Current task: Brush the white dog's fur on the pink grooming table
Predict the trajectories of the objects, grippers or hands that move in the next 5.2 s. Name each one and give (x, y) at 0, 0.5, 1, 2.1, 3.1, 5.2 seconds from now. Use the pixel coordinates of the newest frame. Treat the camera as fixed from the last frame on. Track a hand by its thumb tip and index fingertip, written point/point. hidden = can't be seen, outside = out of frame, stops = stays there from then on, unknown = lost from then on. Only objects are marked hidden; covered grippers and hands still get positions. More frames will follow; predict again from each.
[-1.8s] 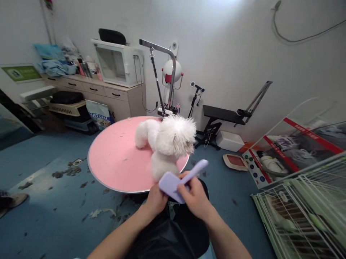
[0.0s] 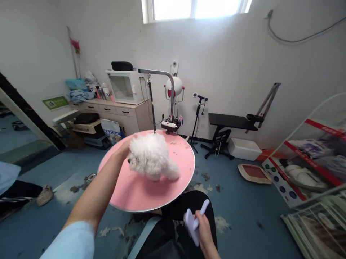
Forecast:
lavender slicker brush: (195, 223) (164, 149) (173, 178) (179, 186) (156, 184) (154, 199)
fluffy white dog: hidden (149, 160) (152, 149) (165, 161) (153, 170) (154, 164)
right hand: (197, 209)/(196, 216) (160, 148)/(161, 150) (162, 164)/(161, 168) (175, 181)/(175, 177) (166, 173)/(167, 170) (138, 219)/(143, 221)

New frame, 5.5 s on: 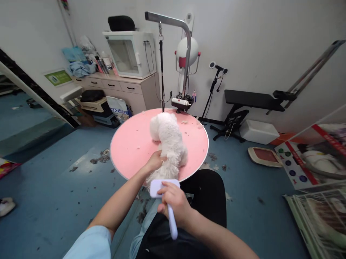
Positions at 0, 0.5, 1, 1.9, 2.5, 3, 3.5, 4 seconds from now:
lavender slicker brush: (168, 201) (161, 201) (162, 231) (181, 171) (201, 153) (171, 164) (183, 162) (195, 160)
left hand: (169, 158)/(170, 156) (169, 159)/(169, 159) (164, 156)/(162, 154) (157, 162)/(161, 160) (160, 160)/(161, 156) (161, 169)/(165, 159) (164, 173)/(167, 158) (165, 173)/(168, 159)
right hand: (156, 205)/(160, 205) (148, 219)/(158, 214) (153, 232)/(161, 234) (181, 168)/(180, 166) (199, 152)/(200, 152) (179, 158)/(182, 156) (183, 159)/(184, 159) (187, 159)/(190, 159)

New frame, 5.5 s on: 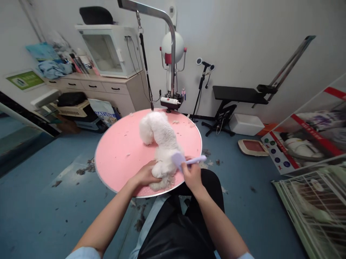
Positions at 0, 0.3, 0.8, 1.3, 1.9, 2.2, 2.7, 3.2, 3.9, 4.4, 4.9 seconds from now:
lavender slicker brush: (185, 163) (182, 166) (187, 168) (189, 185) (185, 181) (183, 182) (167, 234) (177, 165) (185, 163) (192, 162) (194, 166)
left hand: (160, 178)/(163, 167) (161, 180)/(164, 168) (164, 181)/(166, 169) (174, 185)/(170, 168) (181, 168)/(178, 172) (175, 164)/(174, 168) (182, 178)/(182, 177) (160, 180)/(158, 182) (158, 186)/(149, 182) (158, 186)/(151, 182) (154, 182)/(152, 182)
right hand: (182, 164)/(183, 162) (180, 165)/(182, 163) (186, 167)/(187, 165) (187, 172)/(186, 174) (180, 170)/(180, 173) (180, 173)/(180, 176) (166, 216)/(166, 217) (179, 165)/(182, 162) (179, 165)/(181, 161) (181, 165)/(183, 160) (183, 170)/(187, 166)

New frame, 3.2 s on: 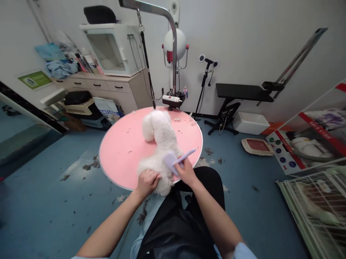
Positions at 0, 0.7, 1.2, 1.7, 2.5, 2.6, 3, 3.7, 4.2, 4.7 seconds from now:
lavender slicker brush: (177, 162) (185, 160) (191, 159) (194, 164) (193, 163) (180, 170) (186, 162) (172, 163) (171, 166) (171, 168)
left hand: (160, 176)/(159, 178) (158, 182)/(150, 178) (158, 182)/(152, 178) (154, 177)/(153, 178) (154, 175)/(154, 179) (152, 172)/(155, 177) (157, 168)/(160, 169) (163, 176)/(159, 163) stops
right hand: (179, 162)/(182, 159) (179, 162)/(181, 158) (180, 161)/(183, 158) (183, 167)/(187, 163) (184, 165)/(187, 163) (180, 166)/(182, 163) (182, 164)/(185, 162) (174, 163)/(176, 159) (174, 165)/(176, 162) (174, 167)/(176, 163)

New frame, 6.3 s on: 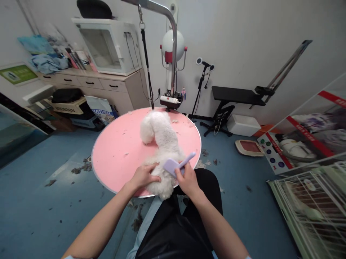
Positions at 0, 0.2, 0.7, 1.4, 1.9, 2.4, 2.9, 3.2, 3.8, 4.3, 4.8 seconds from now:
lavender slicker brush: (177, 167) (173, 173) (183, 169) (192, 172) (194, 169) (200, 166) (182, 221) (186, 163) (188, 167) (188, 167) (180, 173)
left hand: (161, 179)/(160, 165) (161, 179)/(160, 165) (162, 178)/(161, 167) (163, 179)/(162, 166) (163, 178)/(162, 165) (162, 177)/(161, 164) (163, 172)/(161, 160) (158, 177)/(162, 161) stops
right hand: (176, 170)/(177, 165) (177, 171)/(177, 167) (182, 170)/(183, 165) (188, 173)/(189, 168) (190, 170)/(192, 166) (198, 168)/(200, 165) (181, 219)/(180, 215) (179, 166)/(182, 162) (178, 169)/(181, 165) (179, 170)/(182, 166) (177, 176)/(180, 170)

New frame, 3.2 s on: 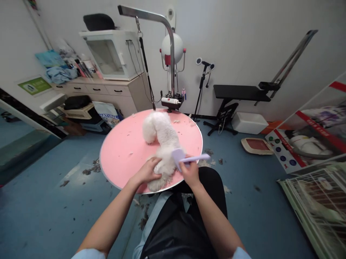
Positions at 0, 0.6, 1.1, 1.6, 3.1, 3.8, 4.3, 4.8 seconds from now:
lavender slicker brush: (186, 160) (188, 164) (188, 164) (181, 170) (187, 171) (201, 174) (198, 174) (198, 173)
left hand: (160, 174)/(164, 159) (161, 174)/(163, 159) (161, 174)/(163, 159) (162, 175)/(165, 161) (165, 177)/(167, 163) (168, 178)/(168, 164) (169, 178)/(168, 164) (171, 178)/(169, 164)
right hand: (180, 163)/(183, 159) (179, 166)/(182, 162) (180, 167)/(183, 163) (178, 173)/(181, 167) (185, 173)/(189, 170) (190, 173)/(195, 172) stops

